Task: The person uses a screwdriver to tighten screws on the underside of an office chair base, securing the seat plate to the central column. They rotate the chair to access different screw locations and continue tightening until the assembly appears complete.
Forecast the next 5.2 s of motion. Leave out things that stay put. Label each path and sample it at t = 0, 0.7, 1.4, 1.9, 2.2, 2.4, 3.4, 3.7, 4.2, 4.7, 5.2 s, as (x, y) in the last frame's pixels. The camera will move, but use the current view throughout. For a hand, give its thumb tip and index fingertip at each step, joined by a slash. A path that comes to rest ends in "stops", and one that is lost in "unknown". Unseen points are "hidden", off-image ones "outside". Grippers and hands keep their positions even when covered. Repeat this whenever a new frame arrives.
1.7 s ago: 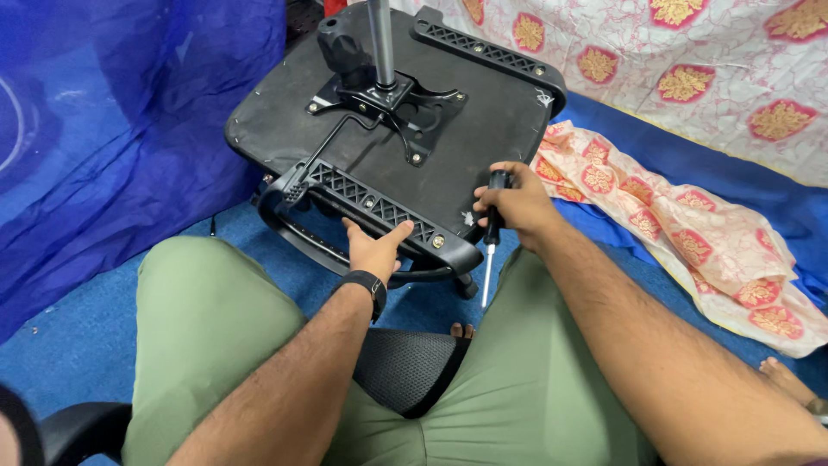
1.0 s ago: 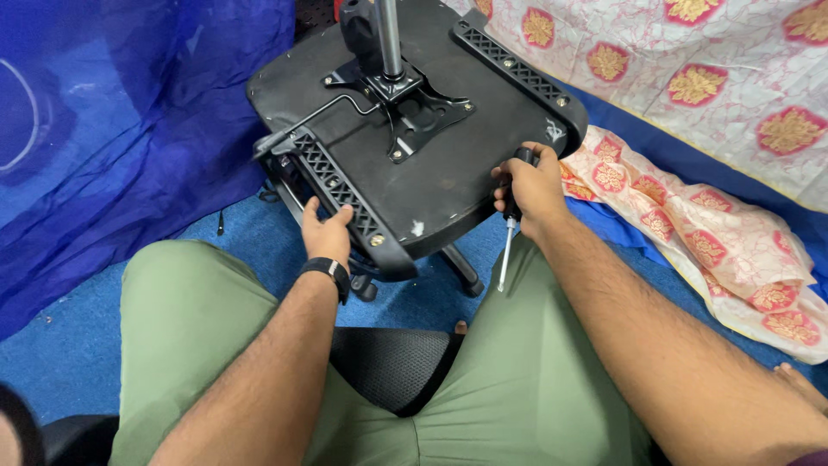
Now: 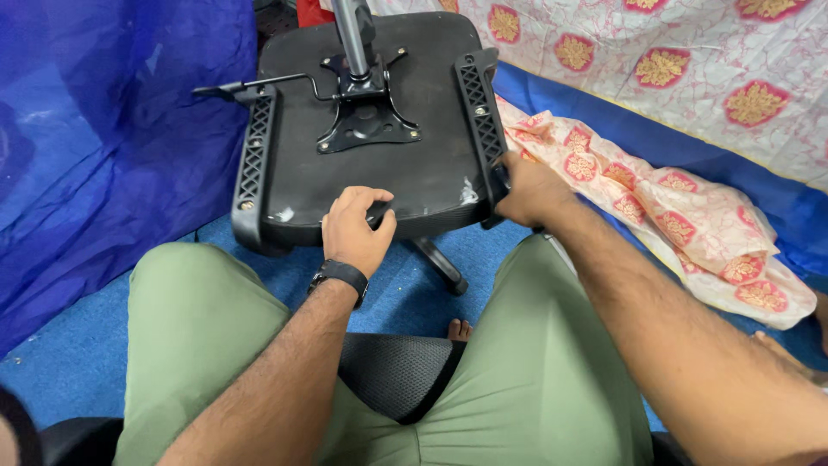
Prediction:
upside-down black office chair: (364, 109) (373, 101) (400, 92) (410, 125) (409, 136) (415, 136) (447, 172) stops
black-handled screwdriver: (507, 192) (484, 249) (498, 209) (483, 230) (474, 235) (468, 241) (390, 336) (354, 355) (326, 355) (338, 347) (333, 291)
left hand: (390, 213)/(387, 201) (415, 212)/(397, 184) (356, 218)/(347, 176) (317, 223)/(319, 180) (298, 245)/(288, 217) (270, 252)/(254, 237) (234, 356)/(239, 356) (240, 408)/(249, 412) (268, 383)/(253, 390) (303, 356)/(292, 362) (399, 352)/(399, 353)
right hand: (501, 210)/(502, 167) (438, 233)/(431, 204) (457, 183)/(457, 156) (448, 200)/(448, 161) (444, 213)/(447, 173) (437, 219)/(440, 179) (327, 341)/(343, 331) (315, 371)/(316, 364) (292, 369)/(294, 363) (309, 355)/(311, 348) (318, 310)/(322, 300)

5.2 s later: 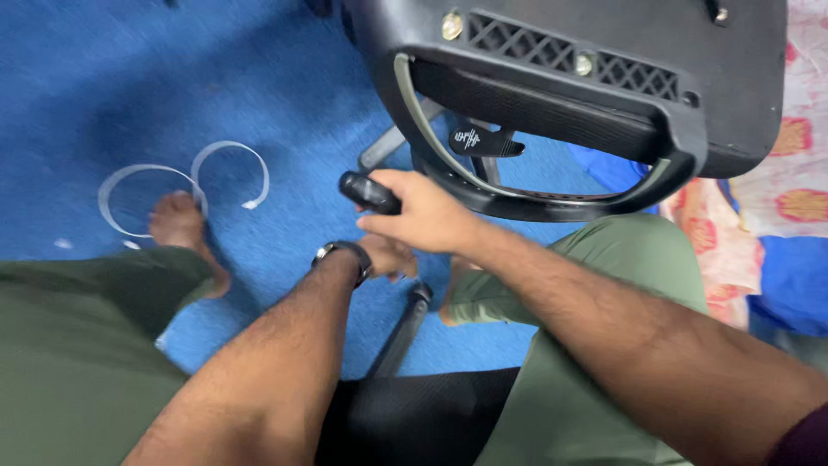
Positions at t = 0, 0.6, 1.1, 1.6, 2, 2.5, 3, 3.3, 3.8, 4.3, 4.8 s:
upside-down black office chair: (582, 52) (519, 1) outside outside outside outside outside outside outside outside outside
black-handled screwdriver: (388, 205) (731, 109) (660, 110) (673, 109) (680, 100) (655, 127) (670, 137) (739, 100) (818, 20) outside outside
small metal screw: hidden hidden (750, 71) (768, 121) (798, 111) outside (792, 143) hidden hidden hidden hidden
left hand: (416, 278)/(411, 276) (643, 29)/(634, 18) (612, 27)/(592, 31) (621, 100)/(615, 83) (599, 108)/(606, 84) (594, 122)/(589, 97) (597, 119)/(590, 102) (609, 115)/(592, 97) (598, 122)/(590, 111) (614, 113)/(610, 101) (610, 123)/(592, 112)
right hand: (364, 225)/(366, 211) (688, 106)/(697, 75) (627, 123)/(630, 111) (641, 94)/(643, 74) (648, 93)/(647, 74) (640, 119)/(630, 101) (658, 107)/(666, 76) (740, 53)/(761, 18) outside outside outside

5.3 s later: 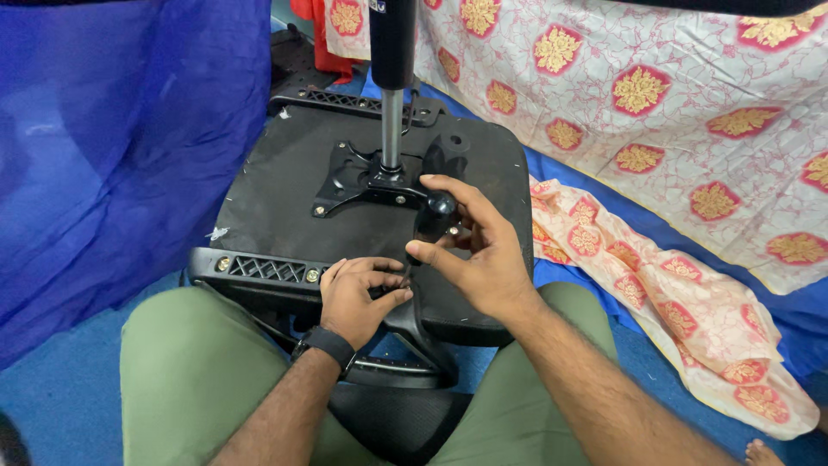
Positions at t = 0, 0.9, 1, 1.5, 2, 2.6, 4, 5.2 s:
black-handled screwdriver: (426, 236) (432, 229) (430, 235) (419, 233) (411, 235) (408, 233) (411, 232) (397, 257)
small metal screw: (406, 283) (405, 281) (405, 282) (403, 286) hidden hidden (393, 310) hidden
left hand: (408, 295)/(404, 288) (403, 290)/(404, 282) (403, 291)/(404, 283) (406, 297)/(401, 282) (403, 290)/(400, 283) (406, 291)/(399, 284) (399, 321)/(387, 315) (397, 295)/(389, 288)
right hand: (415, 251)/(428, 182) (421, 244)/(441, 181) (419, 246)/(436, 186) (404, 249)/(417, 189) (407, 241)/(408, 189) (396, 239)/(406, 193) (408, 230)/(425, 184) (391, 261)/(406, 220)

